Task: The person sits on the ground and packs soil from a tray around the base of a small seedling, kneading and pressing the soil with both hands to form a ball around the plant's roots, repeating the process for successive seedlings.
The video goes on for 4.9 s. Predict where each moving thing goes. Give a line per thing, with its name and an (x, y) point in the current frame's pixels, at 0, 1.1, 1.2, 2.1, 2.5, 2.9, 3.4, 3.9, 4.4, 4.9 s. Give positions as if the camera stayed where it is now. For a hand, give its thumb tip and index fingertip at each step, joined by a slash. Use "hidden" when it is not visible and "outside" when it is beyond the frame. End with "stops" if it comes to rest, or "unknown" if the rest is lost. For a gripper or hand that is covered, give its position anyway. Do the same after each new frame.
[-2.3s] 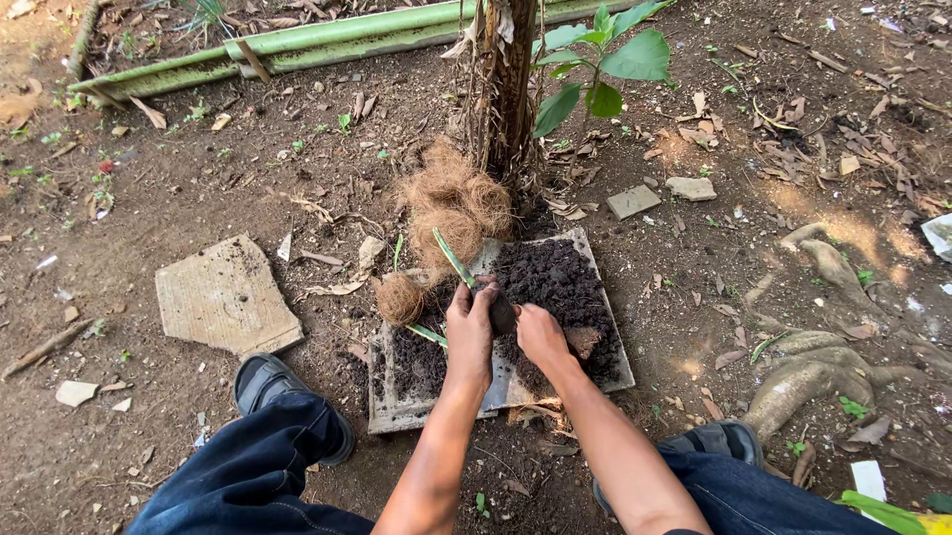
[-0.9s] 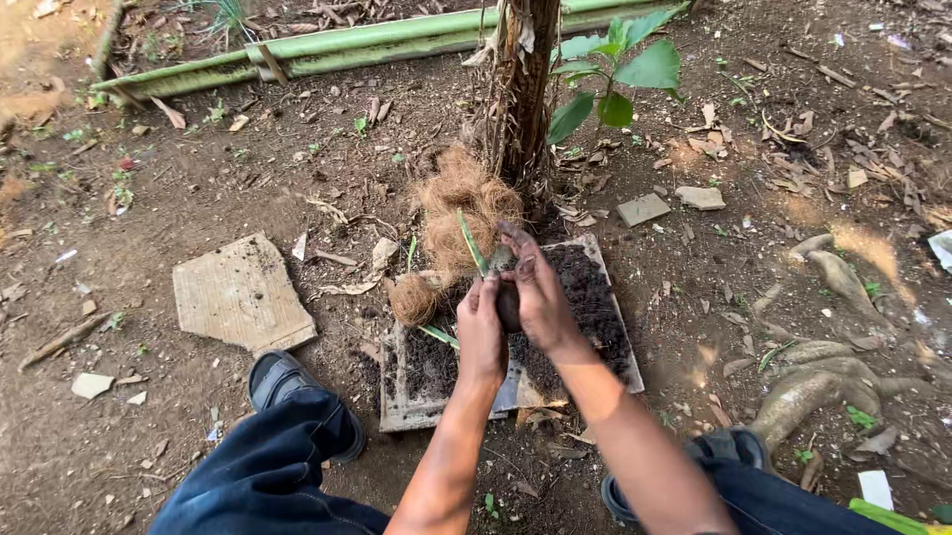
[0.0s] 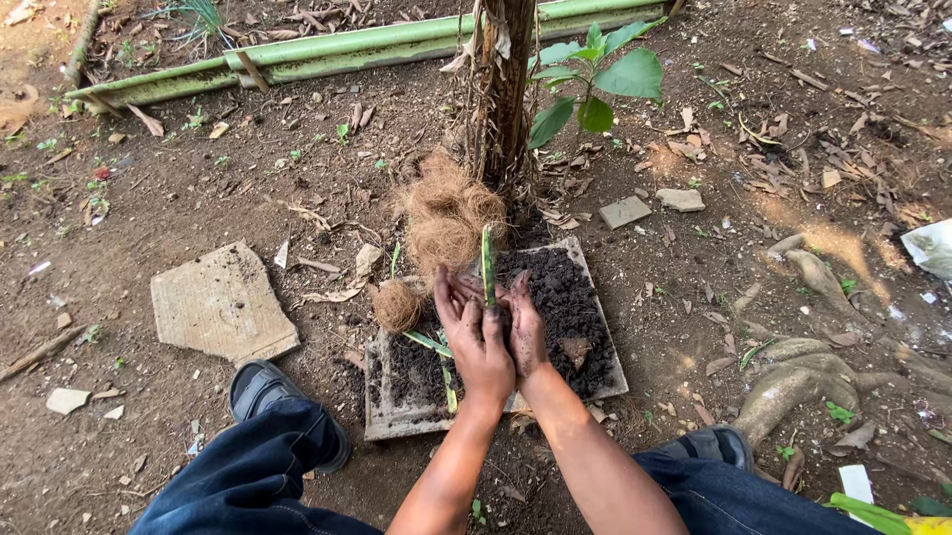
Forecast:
seedling with dark soil ball: (495, 320) (490, 311) (490, 310) (483, 317) (488, 319) (529, 309) (509, 310) stops
left hand: (487, 308)/(489, 287) (475, 296)/(433, 263) (484, 296)/(462, 275) (489, 299)/(502, 297) (486, 301)/(500, 283) (506, 291)/(510, 284) (476, 289)/(504, 277) (499, 303)/(512, 307) (502, 308)/(510, 302) (495, 303)/(484, 278)
right hand: (528, 278)/(467, 285) (490, 303)/(464, 292) (493, 294)/(474, 277) (492, 320)/(474, 265) (498, 310)/(483, 265) (563, 253)/(521, 252) (558, 261)/(512, 237) (543, 269)/(507, 256) (530, 277)/(494, 279) (522, 268)/(486, 282)

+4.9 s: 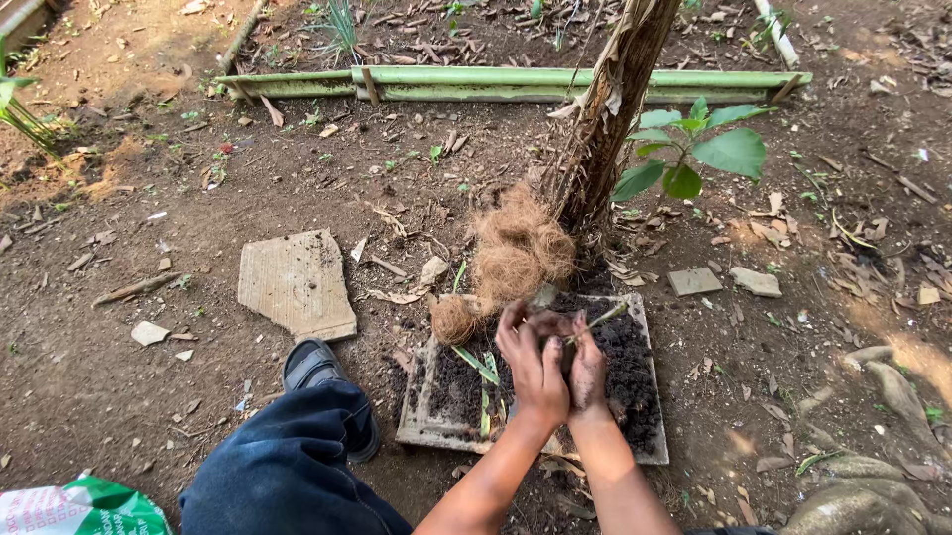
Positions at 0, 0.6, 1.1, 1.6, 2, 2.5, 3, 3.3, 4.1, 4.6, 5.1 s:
seedling with dark soil ball: (565, 354) (553, 357) (556, 337) (554, 340) (571, 311) (607, 312) (572, 322) (572, 331) (586, 332) (599, 314) (582, 327)
left hand: (549, 339)/(542, 312) (543, 347)/(548, 324) (543, 325)/(540, 323) (549, 313)/(566, 302) (573, 275)/(592, 243) (588, 278)/(624, 277) (580, 301)/(595, 313) (585, 319)/(591, 328) (577, 310)/(567, 263) (595, 294)/(586, 270) (583, 293)/(598, 304)
right hand: (581, 312)/(543, 318) (558, 326)/(543, 313) (591, 310)/(566, 294) (597, 302)/(568, 261) (604, 259)/(595, 214) (655, 278)/(638, 254) (606, 300)/(611, 256) (603, 305)/(619, 274) (617, 309)/(574, 319) (651, 293)/(612, 264) (633, 312)/(616, 262)

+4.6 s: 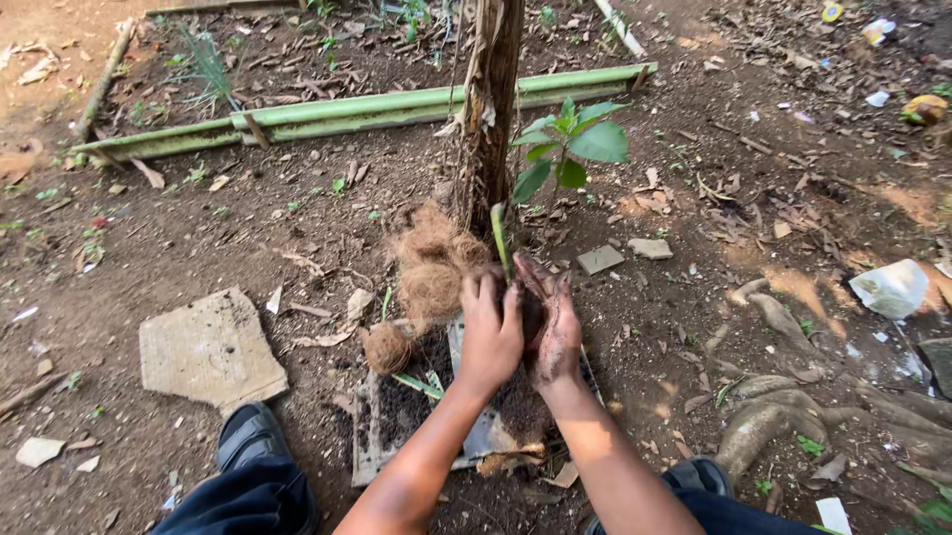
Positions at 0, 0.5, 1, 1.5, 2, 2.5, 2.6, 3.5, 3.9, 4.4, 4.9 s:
seedling with dark soil ball: (522, 308) (508, 323) (503, 334) (500, 329) (505, 333) (513, 309) (507, 309) (508, 323) (513, 328) (503, 334) (505, 330)
left hand: (514, 291)/(501, 270) (504, 292)/(520, 299) (503, 314)/(526, 316) (485, 309)/(452, 268) (491, 313)/(467, 270) (488, 286)/(490, 277) (485, 286)/(503, 280) (491, 309)/(514, 306) (495, 311)/(504, 290) (484, 316)/(497, 307) (489, 315)/(503, 300)
right hand: (562, 277)/(523, 259) (545, 299)/(524, 257) (513, 293)/(518, 269) (521, 301)/(476, 299) (519, 290)/(481, 302) (577, 276)/(534, 257) (576, 273)/(536, 254) (529, 292)/(523, 259) (533, 294)/(488, 280) (529, 296)/(484, 303) (527, 298)/(490, 305)

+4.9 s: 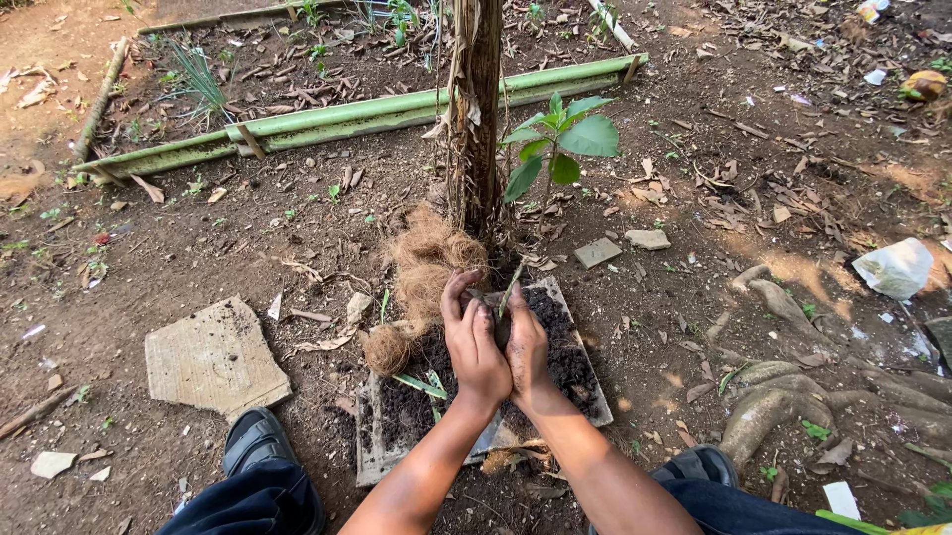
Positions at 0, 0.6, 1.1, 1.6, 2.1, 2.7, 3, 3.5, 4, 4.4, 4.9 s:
seedling with dark soil ball: (500, 327) (504, 316) (498, 294) (491, 293) (505, 299) (489, 319) (485, 322) (473, 318) (500, 323) (495, 322) (477, 316)
left hand: (483, 312)/(497, 296) (484, 300)/(495, 286) (467, 271)/(456, 261) (463, 276)/(489, 270) (481, 280)/(506, 281) (463, 302)/(478, 282) (460, 306)/(469, 289) (443, 293)/(444, 280) (493, 299)/(506, 299) (482, 304)/(491, 290) (453, 293)/(467, 275)
right hand: (522, 294)/(485, 302) (524, 285)/(487, 285) (528, 259)/(505, 246) (520, 240)/(505, 236) (529, 254)/(491, 260) (519, 286)/(479, 277) (504, 294)/(468, 285) (485, 297)/(459, 293) (530, 273)/(534, 242) (507, 273)/(492, 269) (491, 283)/(464, 277)

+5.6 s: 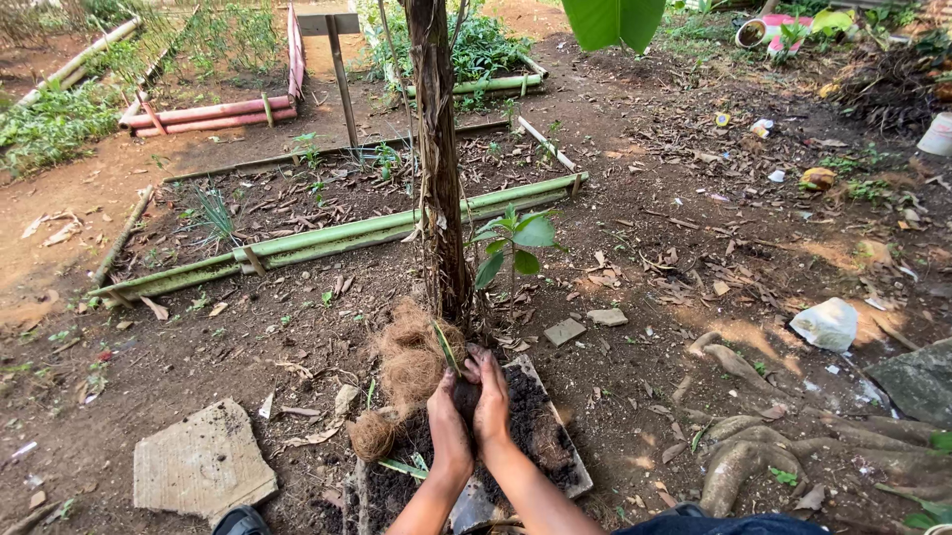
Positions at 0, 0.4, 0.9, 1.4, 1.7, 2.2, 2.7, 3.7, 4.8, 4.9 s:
seedling with dark soil ball: (466, 394) (461, 398) (462, 396) (442, 402) (444, 406) (456, 386) (463, 399) (488, 383) (471, 391) (476, 385)
left hand: (446, 374)/(475, 380) (435, 380)/(465, 386) (440, 386)/(455, 383) (423, 394)/(417, 375) (423, 400)/(423, 380) (437, 373)/(430, 371) (451, 364)/(459, 363) (465, 367)/(488, 364) (453, 376)/(456, 363) (456, 374)/(459, 360)
right hand: (490, 351)/(472, 342) (487, 351)/(480, 335) (469, 367)/(442, 372) (452, 374)/(427, 392) (454, 377)/(429, 389) (467, 357)/(441, 369) (486, 351)/(464, 338) (516, 340)/(483, 343) (483, 354)/(457, 376) (496, 355)/(461, 367)

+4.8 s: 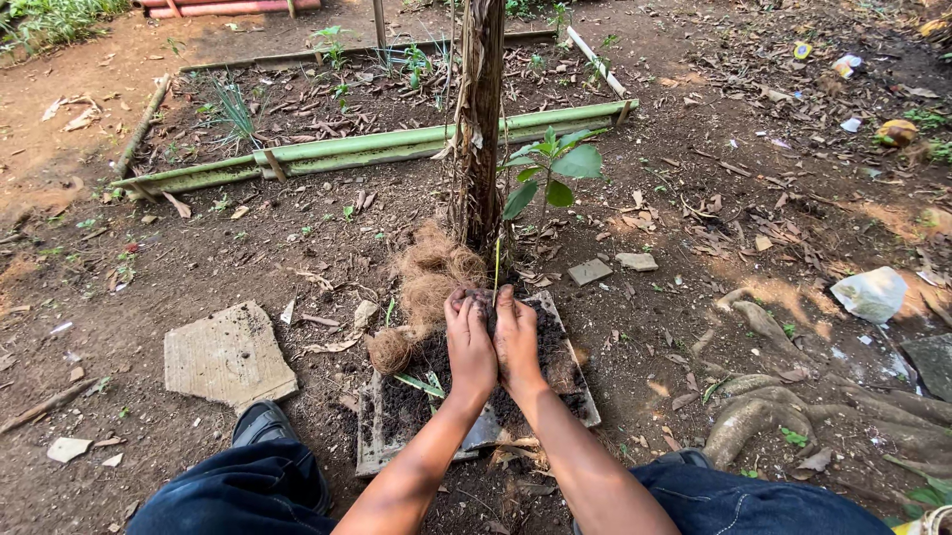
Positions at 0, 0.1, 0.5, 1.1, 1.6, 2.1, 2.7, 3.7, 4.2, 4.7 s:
left hand: (474, 305)/(478, 292) (477, 303)/(481, 290) (472, 298)/(507, 291) (468, 297)/(492, 293) (483, 299)/(501, 292) (483, 296)/(505, 298) (485, 299)/(502, 299) (484, 317)/(490, 291) (478, 320)/(480, 282) (483, 304)/(461, 292)
right hand: (508, 286)/(478, 305) (520, 288)/(482, 297) (535, 283)/(516, 254) (513, 289)/(496, 258) (528, 280)/(516, 252) (532, 282)/(502, 268) (531, 280)/(503, 268) (510, 279)/(474, 262) (489, 296)/(467, 285) (502, 286)/(478, 278)

